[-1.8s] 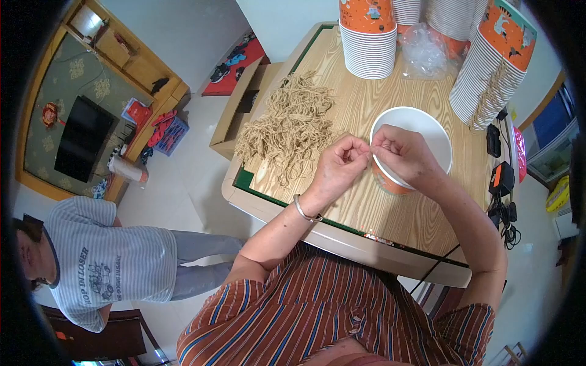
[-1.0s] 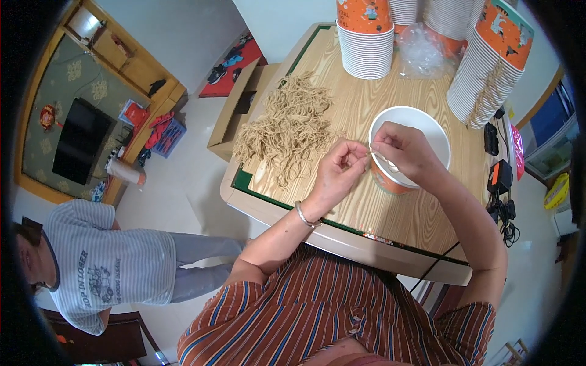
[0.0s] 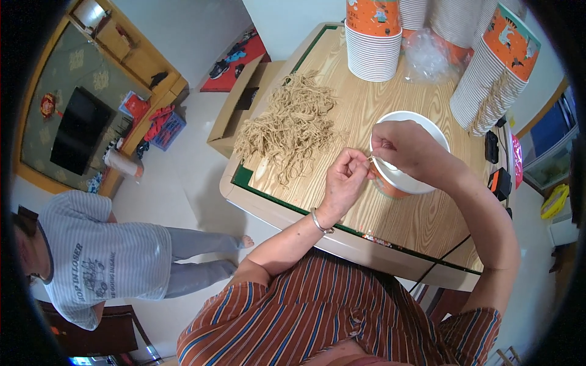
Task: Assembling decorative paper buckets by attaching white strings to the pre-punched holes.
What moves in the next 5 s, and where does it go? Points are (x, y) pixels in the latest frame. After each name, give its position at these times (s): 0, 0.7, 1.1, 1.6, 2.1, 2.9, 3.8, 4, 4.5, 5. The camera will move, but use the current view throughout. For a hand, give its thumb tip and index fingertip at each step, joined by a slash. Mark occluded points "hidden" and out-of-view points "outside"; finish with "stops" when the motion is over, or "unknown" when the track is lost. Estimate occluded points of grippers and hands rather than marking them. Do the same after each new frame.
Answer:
orange paper bucket with white interior: (409, 154) (403, 142) (404, 143) (402, 144) (404, 145) (400, 150) (408, 179) stops
beige twine string: (371, 157) (374, 159) (377, 157) (377, 155) (376, 152) (391, 153) (444, 174) (429, 171) (430, 176) (433, 192)
left hand: (367, 163)/(366, 161) (373, 168)/(371, 163) (371, 166)/(370, 166) (370, 164)/(368, 165) (376, 162)/(375, 156) (376, 170)/(374, 166) (420, 211)/(421, 203) (374, 160)/(374, 146) (375, 133)/(383, 133) (346, 125)/(350, 123)
right hand: (381, 150)/(387, 149) (375, 150)/(382, 146) (378, 149)/(383, 145) (379, 143)/(383, 132) (377, 146)/(382, 133) (398, 137)/(396, 129) (414, 47)/(412, 70) (405, 91)/(408, 118) (407, 112)/(419, 137) (411, 149)/(414, 152)

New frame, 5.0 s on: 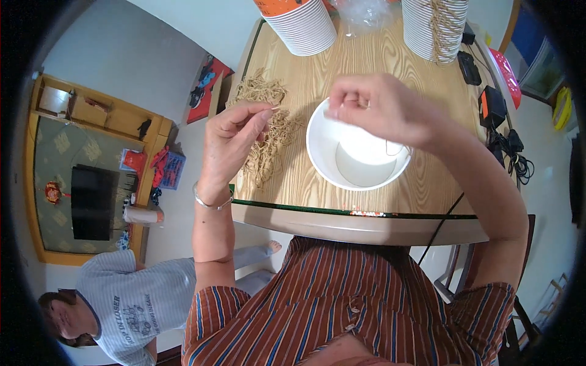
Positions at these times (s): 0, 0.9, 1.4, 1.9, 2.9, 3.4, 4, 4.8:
orange paper bucket with white interior: (359, 143) (359, 143) (359, 143) (356, 141) (347, 161) (347, 161) (347, 161) (328, 166)
beige twine string: (386, 146) (372, 139) (358, 129) (348, 154) (308, 145) (339, 168) (346, 175) (341, 137)
left hand: (268, 116)/(274, 112) (315, 106)/(318, 96) (291, 106)/(295, 102) (310, 140)/(321, 131) (291, 138)/(308, 163) (293, 145)/(304, 152) (305, 151)/(313, 146) (306, 168)/(311, 158)
right hand: (335, 110)/(346, 112) (331, 105)/(331, 98) (340, 95)/(345, 100) (334, 130)/(339, 134) (321, 150)/(323, 147) (320, 145)/(324, 142) (324, 150)/(321, 143) (353, 141)/(357, 137)

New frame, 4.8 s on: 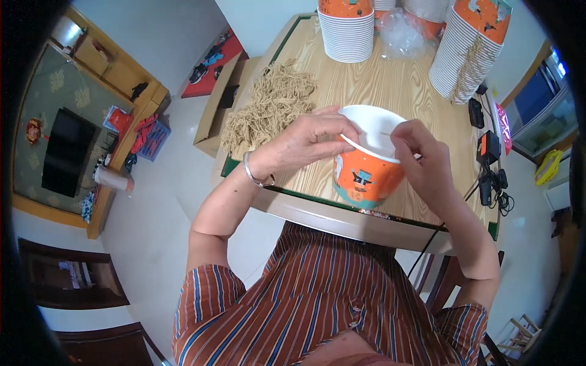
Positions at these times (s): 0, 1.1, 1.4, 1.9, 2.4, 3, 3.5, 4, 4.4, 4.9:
orange paper bucket with white interior: (371, 157) (369, 165) (366, 164) (369, 164) (367, 169) (360, 171) stops
beige twine string: (386, 135) (386, 94) (377, 93) (394, 85) (393, 90) (372, 94) (376, 93) (381, 90) stops
left hand: (350, 154)/(355, 147) (334, 144)/(340, 139) (326, 140)/(331, 136) (325, 135)/(333, 130) (333, 136)/(341, 132) (327, 137)/(329, 134) (327, 143)/(330, 138) (331, 143)/(337, 137) (328, 143)/(335, 138) (333, 145)/(342, 137)
right hand: (396, 141)/(400, 139) (389, 99)/(391, 98) (383, 101)/(386, 97) (397, 93)/(397, 92) (396, 94)/(396, 92) (377, 103)/(381, 101) (382, 102)/(383, 100) (385, 96)/(385, 93) (384, 96)/(386, 94) (385, 101)/(387, 98)

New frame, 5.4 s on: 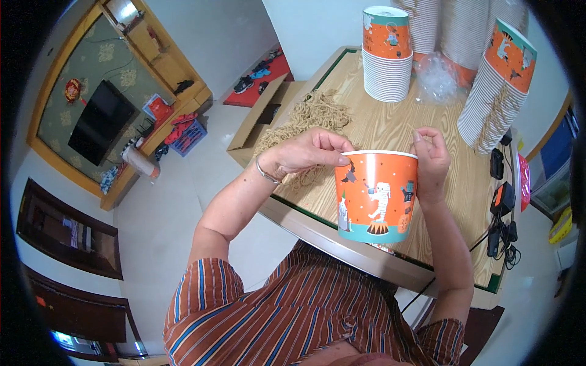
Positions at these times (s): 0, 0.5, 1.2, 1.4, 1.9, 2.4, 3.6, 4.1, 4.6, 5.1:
orange paper bucket with white interior: (376, 196) (380, 205) (372, 206) (372, 205) (375, 202) (377, 199) (386, 176) (387, 187) (384, 190) (382, 191)
beige twine string: (415, 131) (415, 133) (394, 163) (392, 167) (393, 166) (380, 158) (401, 162) (405, 169) (392, 174) (390, 174)
left hand: (345, 163)/(356, 163) (350, 173)/(360, 171) (360, 186)/(370, 181) (362, 188)/(373, 182) (363, 186)/(370, 182) (371, 191)/(369, 186) (349, 196)/(354, 192) (332, 201)/(344, 198) stops
right hand: (413, 136)/(414, 134) (418, 138)/(419, 136) (395, 149)/(398, 146) (395, 150)/(398, 147) (396, 150)/(399, 146) (394, 155)/(398, 150) (383, 190)/(386, 195) (368, 201)/(370, 204) (359, 207)/(363, 209) (359, 206)/(361, 209)

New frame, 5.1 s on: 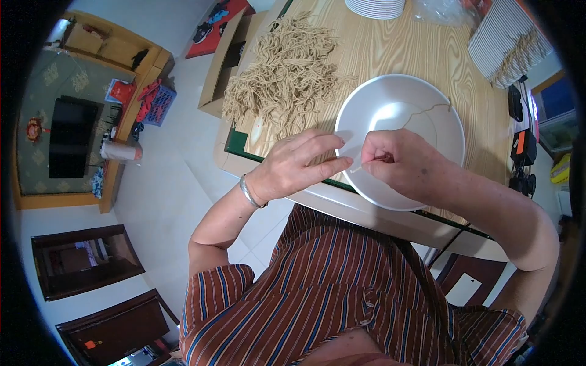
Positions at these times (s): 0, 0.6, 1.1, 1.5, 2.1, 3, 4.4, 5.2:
orange paper bucket with white interior: (400, 143) (401, 145) (402, 146) (402, 146) (405, 133) (412, 105) (396, 93) (407, 106)
beige twine string: (409, 120) (410, 121) (410, 122) (409, 122) (408, 117) (413, 96) (381, 71) (414, 85)
left hand: (331, 167)/(348, 158) (333, 168)/(351, 161) (333, 169)/(351, 164) (333, 169)/(351, 164) (338, 164)/(346, 154) (366, 149)/(364, 137) (373, 106)/(381, 103) (370, 133)/(375, 114)
right hand: (371, 167)/(375, 168) (373, 170)/(374, 171) (374, 171)/(375, 172) (371, 172)/(372, 174) (366, 167)/(373, 168) (375, 138)/(386, 132) (398, 146)/(380, 130) (397, 136)/(406, 130)

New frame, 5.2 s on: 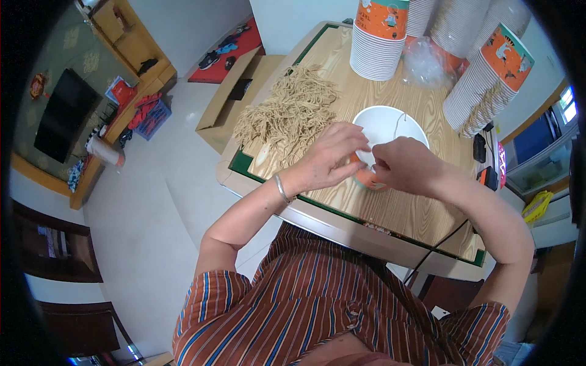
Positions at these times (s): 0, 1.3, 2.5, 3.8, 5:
orange paper bucket with white interior: (389, 145) (393, 152) (393, 155) (397, 159) (398, 162)
beige twine string: (396, 131) (410, 137) (409, 141) (415, 147) (414, 152)
left hand: (361, 163)/(366, 149) (368, 182)/(370, 174) (354, 169)/(353, 165) (362, 187)/(366, 178) (361, 167)/(360, 160)
right hand: (380, 168)/(386, 164) (373, 166)/(373, 174) (366, 169)/(368, 167) (368, 174)/(370, 175) (368, 173)/(372, 171)

